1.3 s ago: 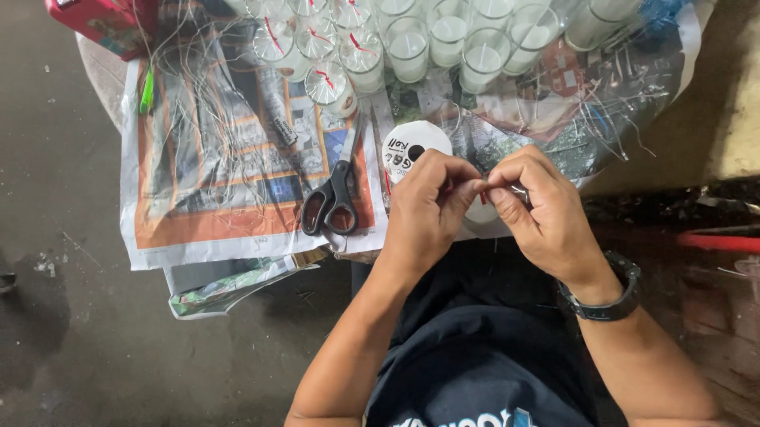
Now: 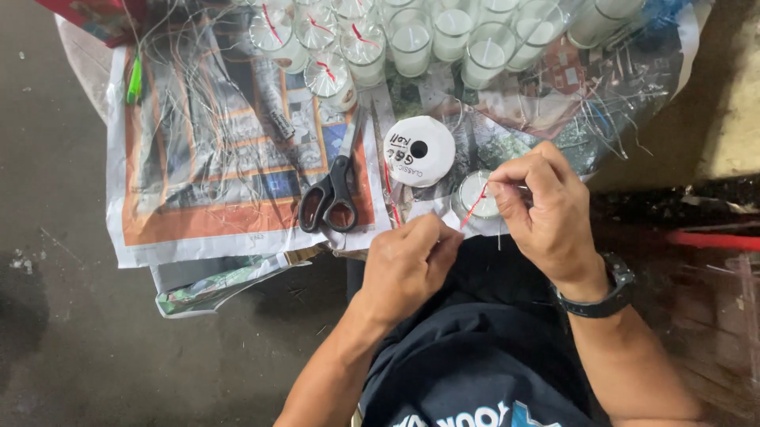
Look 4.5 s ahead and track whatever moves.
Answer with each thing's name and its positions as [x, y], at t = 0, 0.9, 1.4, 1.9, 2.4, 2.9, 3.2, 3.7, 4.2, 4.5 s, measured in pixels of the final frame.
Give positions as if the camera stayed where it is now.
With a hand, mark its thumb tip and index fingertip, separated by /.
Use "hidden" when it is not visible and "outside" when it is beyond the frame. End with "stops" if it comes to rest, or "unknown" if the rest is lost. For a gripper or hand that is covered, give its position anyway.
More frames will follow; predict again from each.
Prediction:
black-handled scissors: [336, 185] [336, 185] [336, 185] [336, 185] [343, 177] [392, 273] [462, 268] [484, 245] [491, 239] [410, 198]
wrapped glass candle with red tie: [480, 199] [475, 191] [470, 181] [467, 181] [488, 181] [493, 172] [489, 170] [489, 172] [490, 166] [498, 165]
white ribbon spool: [418, 151] [410, 154] [411, 170] [414, 175] [415, 167] stops
thin red ribbon: [471, 210] [484, 215] [462, 231] [400, 218] [454, 217] stops
left hand: [455, 237]/[446, 243] [483, 259]/[465, 257] [535, 294]/[516, 304] [507, 292]/[503, 303] [339, 219]/[330, 183] [394, 305]/[405, 238] [472, 318]/[475, 272] [495, 291]/[495, 250] [506, 285]/[503, 232] [383, 241]/[395, 170]
right hand: [492, 178]/[495, 180] [481, 182]/[470, 174] [479, 160]/[467, 165] [475, 157]/[462, 166] [476, 203]/[517, 130] [490, 204]/[512, 174] [513, 185]/[504, 181] [520, 185]/[522, 188] [520, 186]/[522, 193] [534, 150]/[532, 105]

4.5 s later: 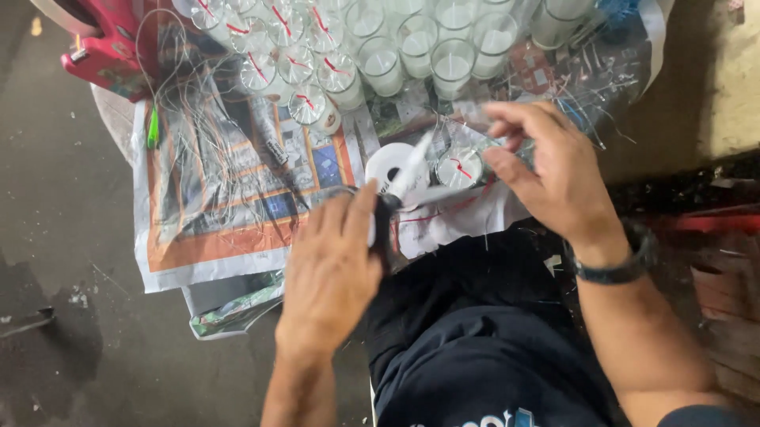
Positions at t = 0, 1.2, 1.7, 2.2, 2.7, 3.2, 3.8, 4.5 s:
black-handled scissors: [387, 208] [332, 208] [343, 186] [329, 209] stops
wrapped glass candle with red tie: [460, 170] [402, 109] [362, 112] stops
glass candle in clear sleeve: [381, 66] [381, 66] [397, 59] [523, 116] [451, 180] stops
thin silver string: hidden hidden hidden hidden [214, 147] [196, 127] [160, 105] [348, 145]
left hand: [366, 249]/[367, 183] [337, 244]/[322, 213] [357, 209]/[337, 206] [204, 191]/[207, 186] [209, 145]/[206, 160] [189, 130]/[192, 143] [149, 100]/[151, 109] [340, 153]/[333, 159]
right hand: [486, 153]/[486, 110] [385, 132]/[389, 76] [375, 59]/[380, 51] [552, 101]/[539, 94] [492, 191]/[488, 150] [554, 189]/[558, 133] [566, 184]/[569, 140] [477, 245]/[478, 179]

